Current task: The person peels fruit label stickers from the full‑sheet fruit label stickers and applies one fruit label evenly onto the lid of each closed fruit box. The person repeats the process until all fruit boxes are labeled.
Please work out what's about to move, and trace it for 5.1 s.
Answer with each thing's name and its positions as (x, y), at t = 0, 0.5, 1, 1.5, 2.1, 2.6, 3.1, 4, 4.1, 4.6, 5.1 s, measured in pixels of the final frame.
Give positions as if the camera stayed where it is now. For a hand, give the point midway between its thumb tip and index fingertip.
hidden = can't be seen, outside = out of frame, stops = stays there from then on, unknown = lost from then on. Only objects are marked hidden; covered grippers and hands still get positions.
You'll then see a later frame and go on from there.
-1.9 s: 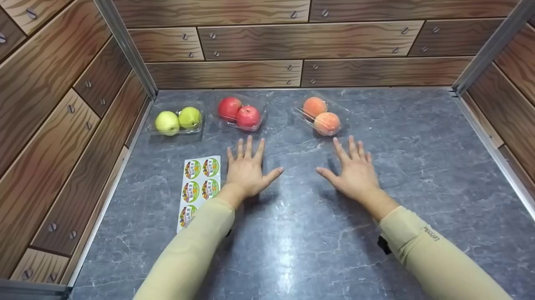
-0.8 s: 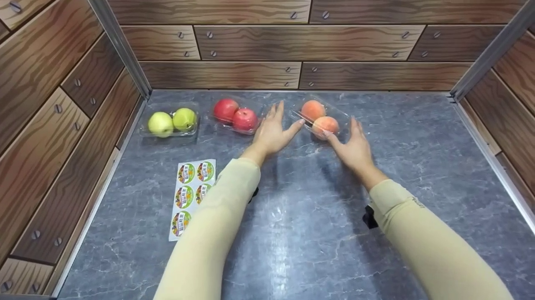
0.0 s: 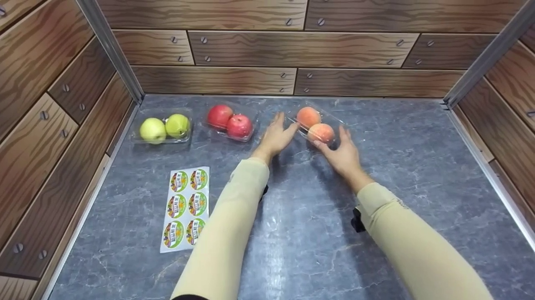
clear plastic box of two peaches: (315, 126) (314, 126) (311, 132) (304, 139) (300, 146) (297, 150) (295, 154) (295, 154) (296, 155) (296, 156) (295, 161)
left hand: (296, 123) (299, 127) (294, 138) (289, 151) (285, 162) (284, 169) (283, 174) (283, 159) (283, 159) (283, 161) (282, 167)
right hand: (335, 138) (335, 140) (333, 143) (332, 150) (328, 156) (327, 156) (325, 157) (320, 158) (321, 159) (320, 160) (319, 165)

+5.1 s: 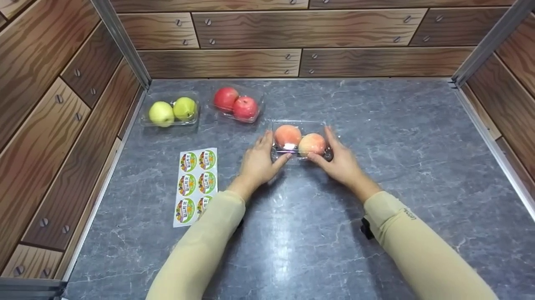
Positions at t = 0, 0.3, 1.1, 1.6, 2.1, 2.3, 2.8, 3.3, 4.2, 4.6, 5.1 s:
right hand: (324, 144) (324, 147) (323, 152) (323, 153) (323, 152) (323, 152) (313, 151) (245, 179) (222, 193) (222, 195) (229, 194)

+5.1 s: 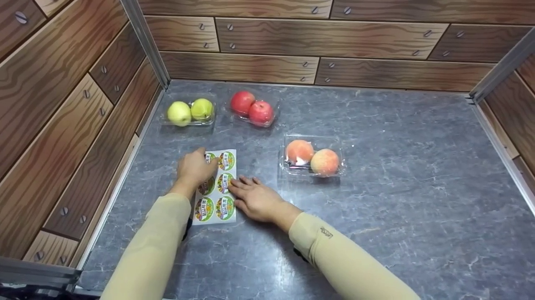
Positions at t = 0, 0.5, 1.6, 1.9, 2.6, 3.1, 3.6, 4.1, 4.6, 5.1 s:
sheet of fruit label stickers: (216, 185) (224, 182) (233, 175) (235, 171) (241, 153) (255, 151) (265, 154) (269, 157) stops
oval fruit label sticker: (227, 161) (237, 156) (248, 150) (251, 147) (259, 131) (276, 130) (285, 133) (284, 135) stops
left hand: (221, 158) (232, 155) (244, 158) (247, 154) (254, 138) (269, 137) (279, 140) (285, 141) stops
right hand: (241, 196) (247, 195) (254, 187) (260, 175) (290, 146) (298, 137) (293, 145) stops

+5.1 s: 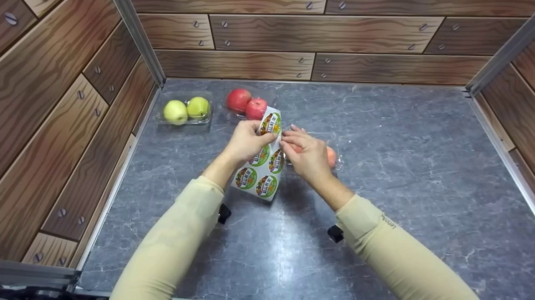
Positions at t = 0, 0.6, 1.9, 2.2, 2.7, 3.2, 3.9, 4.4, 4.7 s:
sheet of fruit label stickers: (267, 157) (267, 157) (253, 159) (248, 160) (239, 161) (230, 170) (226, 175) (231, 176) (232, 175)
oval fruit label sticker: (281, 135) (282, 136) (284, 136) (285, 135) (288, 135) (292, 134) (296, 136) (298, 136) (303, 135)
left hand: (284, 140) (283, 141) (266, 145) (261, 146) (249, 145) (238, 154) (228, 157) (223, 153) (226, 150)
right hand: (289, 145) (290, 145) (302, 144) (303, 144) (308, 143) (311, 143) (316, 144) (319, 145) (321, 145)

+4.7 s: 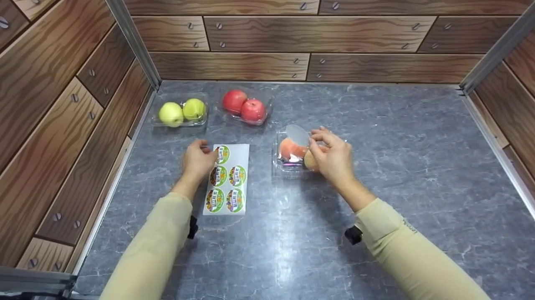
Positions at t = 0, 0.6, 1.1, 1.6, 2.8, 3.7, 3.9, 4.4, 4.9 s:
oval fruit label sticker: (298, 135) (310, 129) (317, 124) (313, 124) (305, 128) (302, 131) (300, 135) (302, 129) (305, 120)
left hand: (222, 151) (251, 137) (288, 137) (304, 139) (310, 145) (310, 148) (307, 147) (306, 137) (305, 128)
right hand: (317, 144) (327, 141) (332, 138) (329, 138) (322, 144) (319, 146) (321, 146) (332, 142) (331, 141)

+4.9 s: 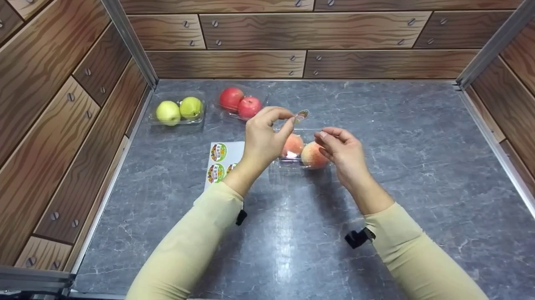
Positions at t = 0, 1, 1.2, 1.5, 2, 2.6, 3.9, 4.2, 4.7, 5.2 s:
oval fruit label sticker: (300, 116) (303, 114) (305, 115) (305, 119) (306, 123) (307, 126) (305, 138) stops
left hand: (300, 123) (300, 119) (302, 120) (303, 123) (303, 126) (303, 131) (299, 142) stops

